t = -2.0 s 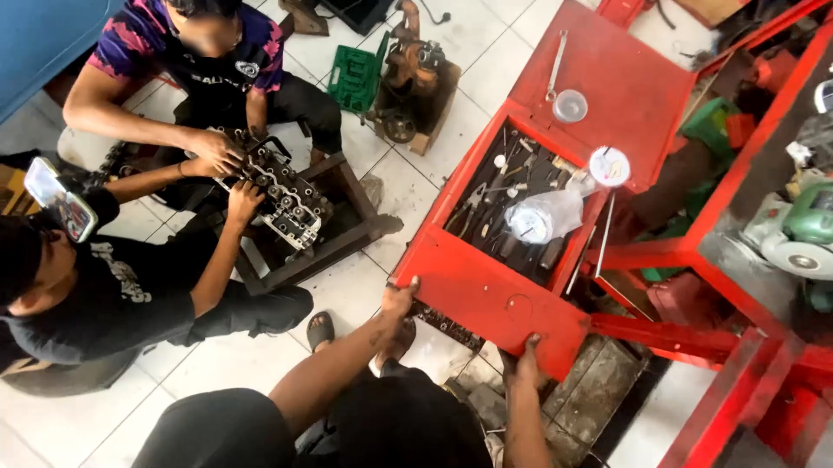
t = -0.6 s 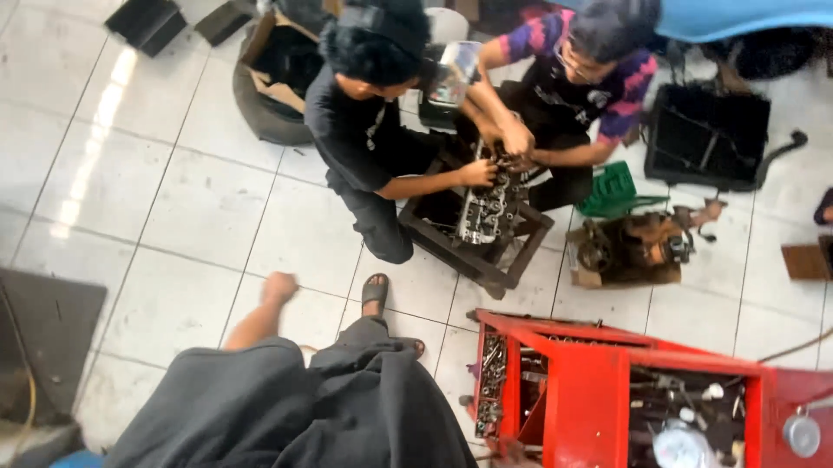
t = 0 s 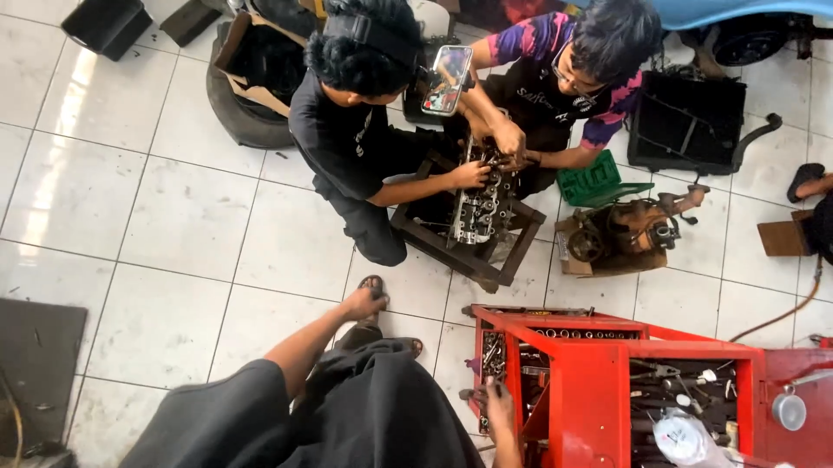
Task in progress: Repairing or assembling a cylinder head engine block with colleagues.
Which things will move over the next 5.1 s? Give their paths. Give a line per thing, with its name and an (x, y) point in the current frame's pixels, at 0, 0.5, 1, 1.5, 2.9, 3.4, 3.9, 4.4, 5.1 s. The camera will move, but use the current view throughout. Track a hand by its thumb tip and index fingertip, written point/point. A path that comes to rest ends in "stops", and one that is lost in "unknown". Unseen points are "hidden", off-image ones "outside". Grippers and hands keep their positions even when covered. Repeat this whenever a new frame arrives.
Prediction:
left hand: (383, 299)/(378, 299) (363, 290)/(359, 300) (397, 290)/(394, 296) (387, 292)/(381, 298) (450, 233)/(447, 239) (403, 259)/(402, 264) (417, 247)/(413, 251) (388, 273)/(392, 272) (443, 276)/(457, 282)
right hand: (490, 378)/(483, 381) (490, 398)/(484, 399) (486, 394)/(483, 394) (558, 341)/(583, 335) (584, 350)/(624, 335) (609, 366)/(650, 354) (629, 367)/(672, 356) (649, 358)/(684, 359) outside

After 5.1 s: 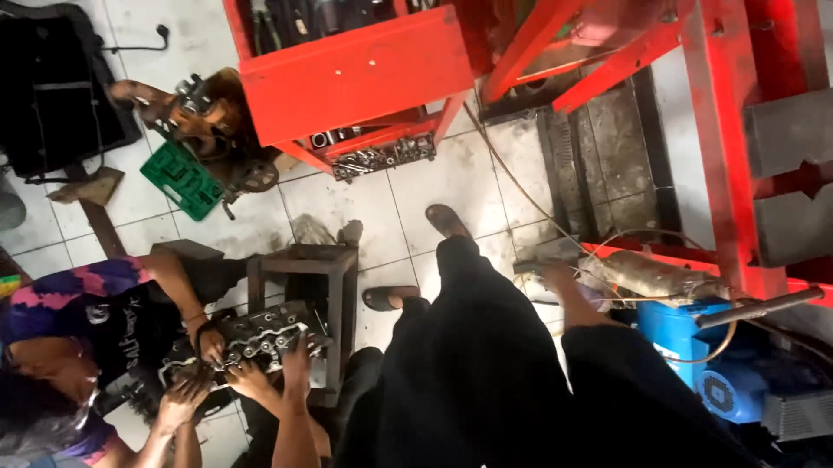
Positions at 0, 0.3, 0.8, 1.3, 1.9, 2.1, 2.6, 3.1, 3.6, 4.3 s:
left hand: (306, 348)/(306, 327) (329, 321)/(333, 313) (366, 366)/(367, 362) (398, 379)/(400, 375) (430, 357)/(436, 346) (435, 371)/(441, 356) (382, 386)/(393, 384) (374, 331)/(382, 323) (350, 250)/(357, 252) (357, 235)/(357, 229)
right hand: (531, 284)/(533, 273) (484, 241)/(483, 238) (451, 160)/(452, 158) (420, 161)/(420, 159) (386, 178)/(387, 179) (374, 181)/(374, 181) (372, 172)/(365, 171) (295, 225)/(299, 221) (248, 269)/(249, 267) (228, 300)/(221, 300)

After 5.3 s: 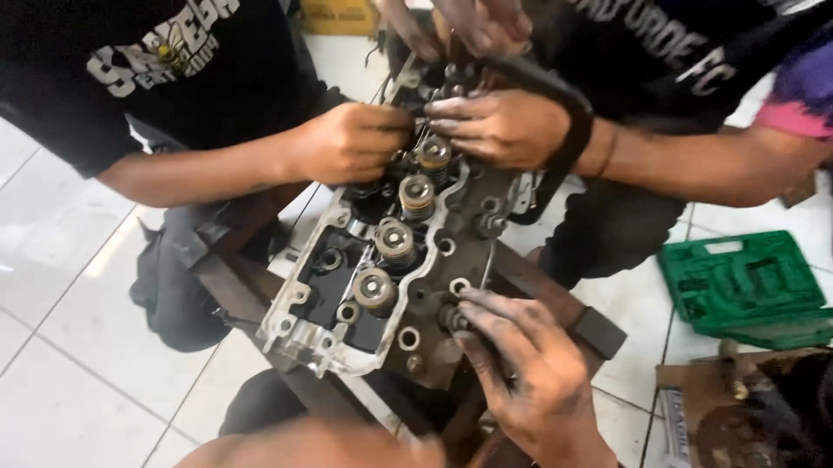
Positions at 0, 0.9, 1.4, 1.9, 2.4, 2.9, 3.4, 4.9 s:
left hand: (396, 447)/(419, 424) (348, 311)/(358, 276) (348, 311)/(366, 272) (346, 343)/(377, 279) (368, 329)/(368, 283) (380, 324)/(366, 280) (389, 321)/(374, 272) (382, 284)/(378, 258)
right hand: (464, 338)/(472, 310) (483, 332)/(484, 306) (485, 334)/(490, 316) (481, 345)/(489, 329) (482, 338)/(487, 323) (484, 334)/(487, 316) stops

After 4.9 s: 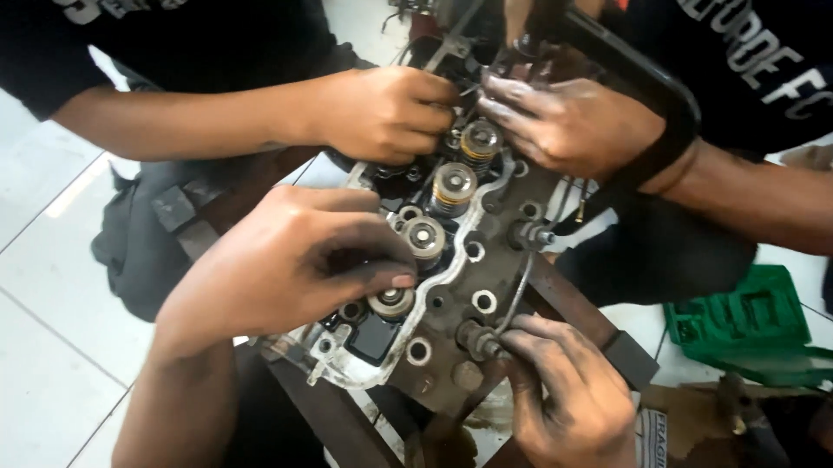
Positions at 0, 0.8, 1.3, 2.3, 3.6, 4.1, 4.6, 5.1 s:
left hand: (408, 290)/(406, 258) (407, 267)/(411, 227) (398, 243)/(406, 211) (408, 259)/(417, 230) (400, 282)/(412, 231) (417, 329)/(420, 229) (400, 332)/(420, 225) (420, 304)/(417, 222)
right hand: (507, 355)/(510, 336) (517, 340)/(516, 322) (515, 335)/(519, 322) (508, 350)/(515, 333) (507, 350)/(512, 331) (509, 358)/(516, 337) stops

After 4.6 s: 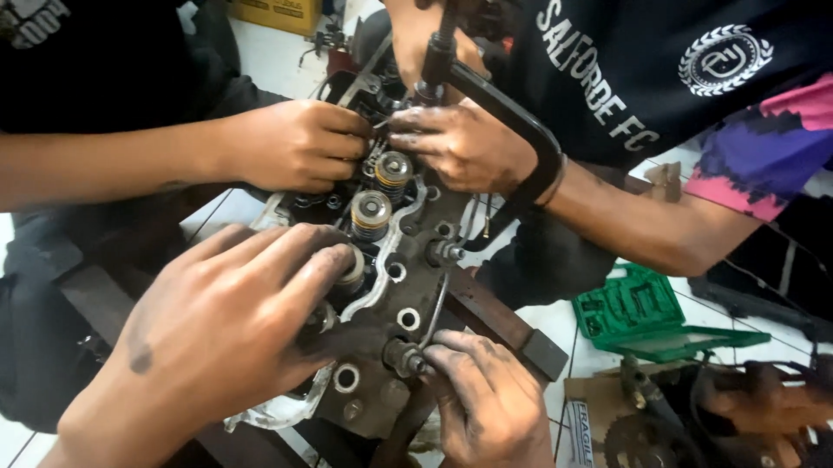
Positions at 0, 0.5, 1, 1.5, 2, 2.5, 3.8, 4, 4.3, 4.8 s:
left hand: (324, 361)/(337, 252) (342, 329)/(334, 249) (343, 327)/(337, 251) (341, 332)/(337, 250) (339, 339)/(342, 248) (337, 341)/(339, 247) (341, 351)/(336, 254) (333, 358)/(330, 259) (318, 364)/(304, 272) (264, 376)/(277, 324)
right hand: (431, 370)/(436, 349) (431, 369)/(434, 345) (428, 368)/(433, 348) (429, 371)/(435, 351) (431, 370)/(437, 350) (432, 371)/(439, 349) (456, 353)/(451, 329) (471, 304)/(472, 262) (490, 257)/(520, 210) (500, 234)/(515, 221)

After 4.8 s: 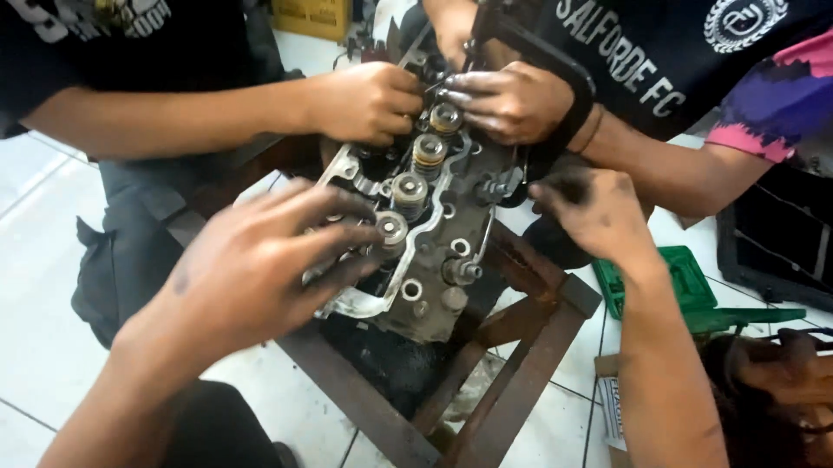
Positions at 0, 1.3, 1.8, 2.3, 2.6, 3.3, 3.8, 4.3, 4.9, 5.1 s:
left hand: (363, 275)/(376, 231) (379, 279)/(372, 188) (384, 279)/(374, 184) (388, 286)/(370, 185) (385, 295)/(378, 188) (379, 308)/(373, 204) (375, 306)/(376, 217) (382, 306)/(378, 223) stops
right hand: (537, 190)/(549, 181) (487, 194)/(504, 170) (489, 188)/(511, 174) (497, 192)/(516, 179) (496, 188)/(521, 179) (482, 205)/(510, 180) (495, 209)/(505, 182) (491, 203)/(500, 179) (502, 201)/(507, 170) (494, 202)/(499, 173)

